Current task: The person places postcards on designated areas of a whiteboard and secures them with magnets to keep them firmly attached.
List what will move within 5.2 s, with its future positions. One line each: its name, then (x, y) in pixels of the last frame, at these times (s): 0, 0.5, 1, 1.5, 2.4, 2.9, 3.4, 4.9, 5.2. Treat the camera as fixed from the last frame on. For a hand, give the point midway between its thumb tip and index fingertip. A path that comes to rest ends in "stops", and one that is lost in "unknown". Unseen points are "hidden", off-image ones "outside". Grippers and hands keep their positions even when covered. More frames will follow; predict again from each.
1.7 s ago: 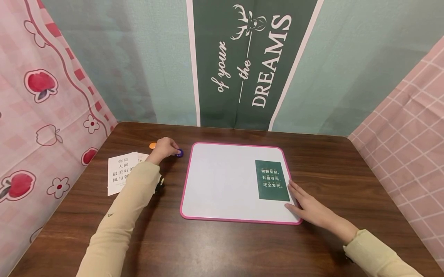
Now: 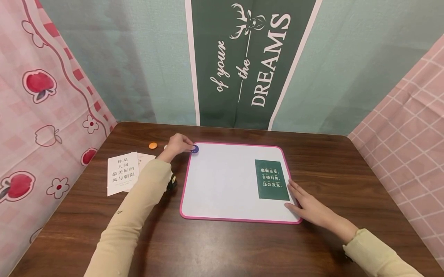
blue round magnet: (195, 149) (201, 149) (207, 149) (214, 149) (226, 150) (232, 151) (238, 151) (255, 154) (259, 155)
left hand: (196, 147) (203, 147) (210, 147) (217, 148) (229, 148) (235, 149) (241, 150) (260, 153) (264, 154)

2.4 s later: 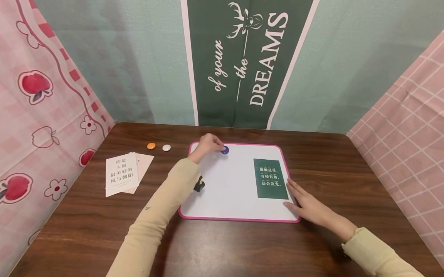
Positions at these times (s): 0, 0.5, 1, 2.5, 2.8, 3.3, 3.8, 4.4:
blue round magnet: (225, 150) (231, 151) (236, 151) (254, 154) (257, 155) (264, 156) (267, 157) (267, 158)
left hand: (228, 148) (234, 149) (240, 149) (258, 152) (262, 153) (269, 154) (272, 156) (273, 156)

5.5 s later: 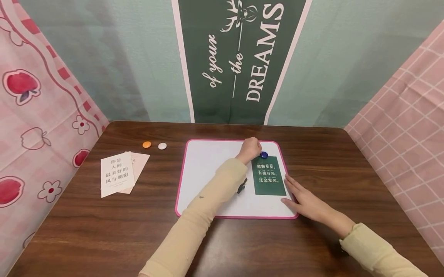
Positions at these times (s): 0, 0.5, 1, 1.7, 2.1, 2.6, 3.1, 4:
left hand: (266, 151) (260, 153) (250, 153) (234, 154) (224, 154) (211, 151) (198, 147) (171, 141)

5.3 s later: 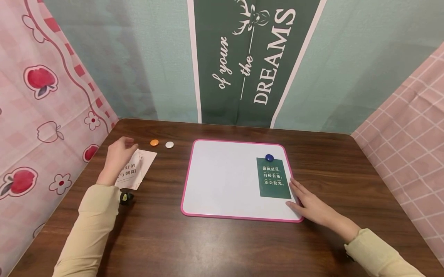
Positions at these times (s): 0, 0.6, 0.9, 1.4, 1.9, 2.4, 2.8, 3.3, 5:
white postcard with dark text: (126, 171) (126, 171) (126, 171) (125, 169) (125, 169) (125, 169) (127, 168) (129, 165) (147, 151)
left hand: (135, 142) (124, 149) (120, 155) (117, 163) (118, 166) (120, 167) (119, 166) (114, 164) (135, 147)

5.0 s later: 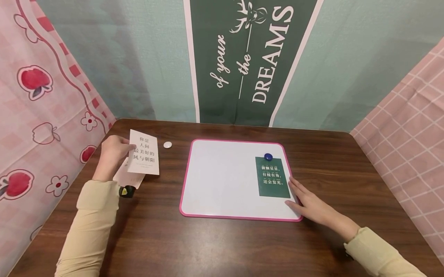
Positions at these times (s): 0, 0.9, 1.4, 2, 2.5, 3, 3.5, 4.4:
white postcard with dark text: (144, 152) (165, 150) (174, 149) (188, 151) (201, 153) (211, 156) (220, 161) (231, 165)
left hand: (133, 148) (155, 143) (165, 142) (180, 143) (194, 146) (204, 150) (214, 154) (225, 159)

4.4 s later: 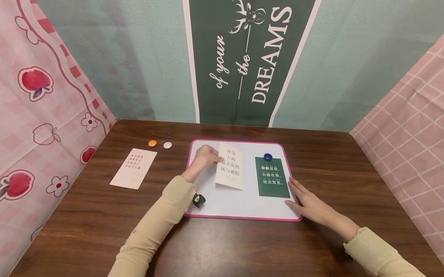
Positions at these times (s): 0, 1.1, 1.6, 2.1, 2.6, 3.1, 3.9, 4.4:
white postcard with dark text: (230, 165) (235, 169) (235, 172) stops
left hand: (225, 159) (229, 166) (228, 166) (229, 167) (230, 167) (227, 163) (214, 152) (201, 146)

